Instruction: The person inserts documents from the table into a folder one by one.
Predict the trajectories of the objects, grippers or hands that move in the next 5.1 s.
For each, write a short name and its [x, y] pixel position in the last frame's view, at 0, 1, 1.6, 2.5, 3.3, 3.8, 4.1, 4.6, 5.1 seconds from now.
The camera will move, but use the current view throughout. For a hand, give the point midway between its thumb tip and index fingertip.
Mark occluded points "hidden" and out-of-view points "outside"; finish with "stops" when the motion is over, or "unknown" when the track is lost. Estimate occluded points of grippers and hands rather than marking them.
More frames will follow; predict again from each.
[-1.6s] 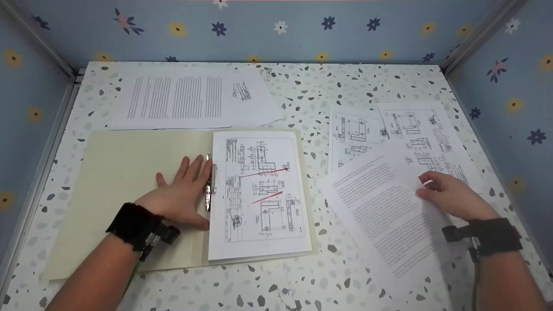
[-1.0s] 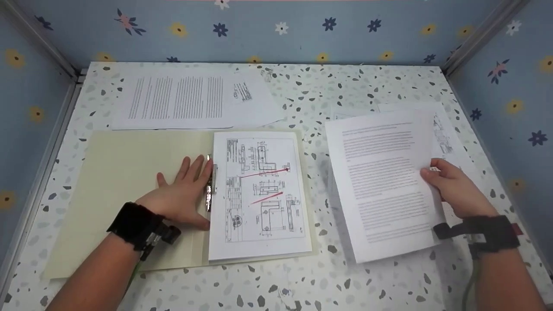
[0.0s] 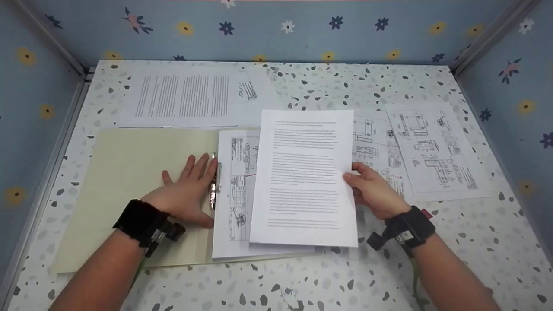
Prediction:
printed text sheet: [304, 177] [263, 188] stops
left hand: [209, 188] [210, 187] [210, 188] [210, 188] [203, 174] [210, 122] [188, 101] [194, 116] [205, 111]
right hand: [335, 166] [294, 173] [294, 175] [300, 184] [301, 187] [302, 182] [305, 170] [308, 158] [304, 159]

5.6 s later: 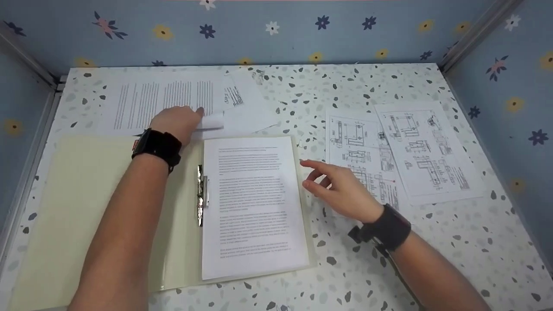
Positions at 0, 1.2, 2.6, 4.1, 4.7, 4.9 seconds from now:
printed text sheet: [164, 103] [164, 99] [311, 126] [278, 182] [257, 194] [253, 196]
left hand: [188, 116] [179, 117] [253, 97] [183, 188] [187, 196] [187, 196]
right hand: [295, 170] [294, 161] [332, 120] [302, 160] [283, 169] [281, 170]

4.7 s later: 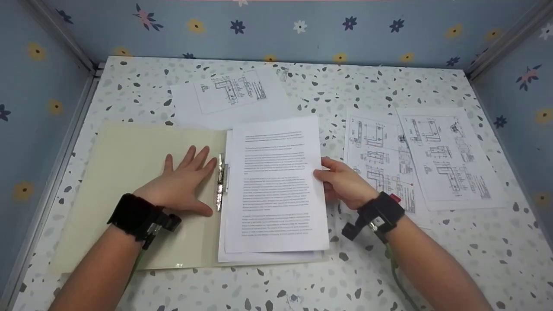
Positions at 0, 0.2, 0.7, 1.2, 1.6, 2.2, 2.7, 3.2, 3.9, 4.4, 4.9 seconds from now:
printed text sheet: [276, 184] [272, 186] [270, 189] [270, 190] [270, 192] stops
sheet with full-page technical drawing: [451, 157] [451, 157] [451, 157] [451, 157] [451, 157] [451, 157] [451, 157] [448, 157] [457, 153] [474, 136] [433, 107]
right hand: [302, 163] [299, 164] [297, 166] [298, 169] [301, 169] [379, 147] [474, 154] [471, 159] [492, 160] [510, 143] [441, 130]

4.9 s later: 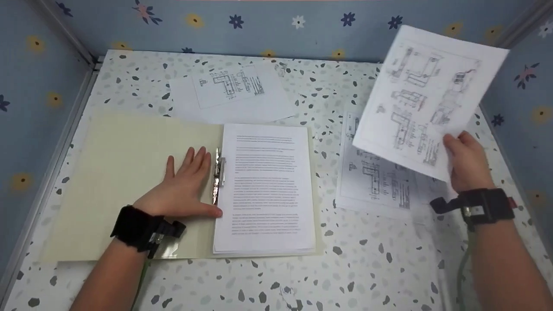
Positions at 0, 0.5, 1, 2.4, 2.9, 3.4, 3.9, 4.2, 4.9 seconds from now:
sheet with full-page technical drawing: [428, 102] [299, 170] [270, 182] [266, 187] stops
left hand: [211, 179] [213, 181] [208, 186] [203, 161] [182, 94] [174, 99] [182, 103] [177, 97] [177, 101]
right hand: [437, 126] [330, 168] [304, 181] [314, 177] [315, 161] [315, 150] [315, 155] [320, 156] [323, 155]

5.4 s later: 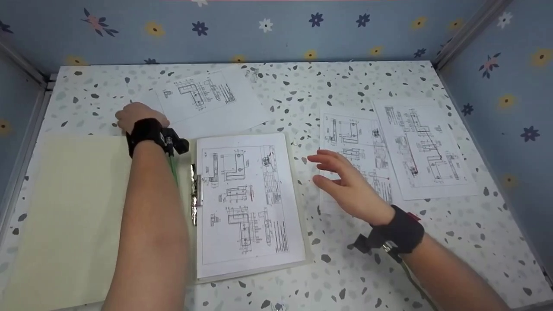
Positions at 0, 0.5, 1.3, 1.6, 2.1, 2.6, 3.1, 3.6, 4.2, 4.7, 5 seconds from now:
sheet with small technical drawing: [200, 104] [200, 104] [199, 104] [199, 103] [207, 99] [223, 84] [276, 112] [292, 105] [304, 112] [275, 160] [268, 175]
left hand: [146, 118] [140, 113] [146, 116] [145, 117] [155, 106] [185, 51] [255, 72] [218, 56] [173, 174] [176, 197] [179, 202]
right hand: [304, 165] [304, 165] [302, 165] [303, 166] [300, 165] [302, 123] [304, 109] [317, 109] [322, 129] [301, 163] [295, 174]

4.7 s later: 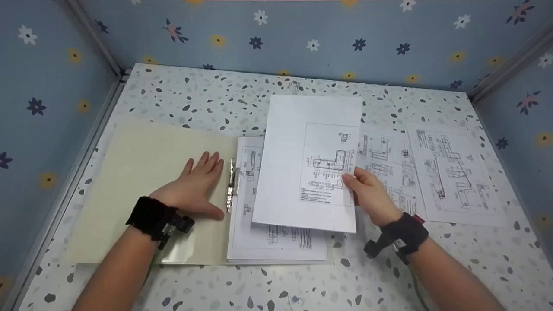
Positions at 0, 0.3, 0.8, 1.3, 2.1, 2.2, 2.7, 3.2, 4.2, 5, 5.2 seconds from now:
sheet with small technical drawing: [309, 162] [300, 176] [288, 194] [280, 196] stops
technical drawing sheet with red arrows: [455, 171] [455, 171] [455, 171] [455, 171] [455, 171] [455, 171] [455, 171] [455, 171] [452, 174] [454, 151] [455, 144]
right hand: [334, 168] [326, 178] [312, 188] [306, 188] [305, 191] [306, 191] [328, 183] [420, 155] [477, 180] unknown

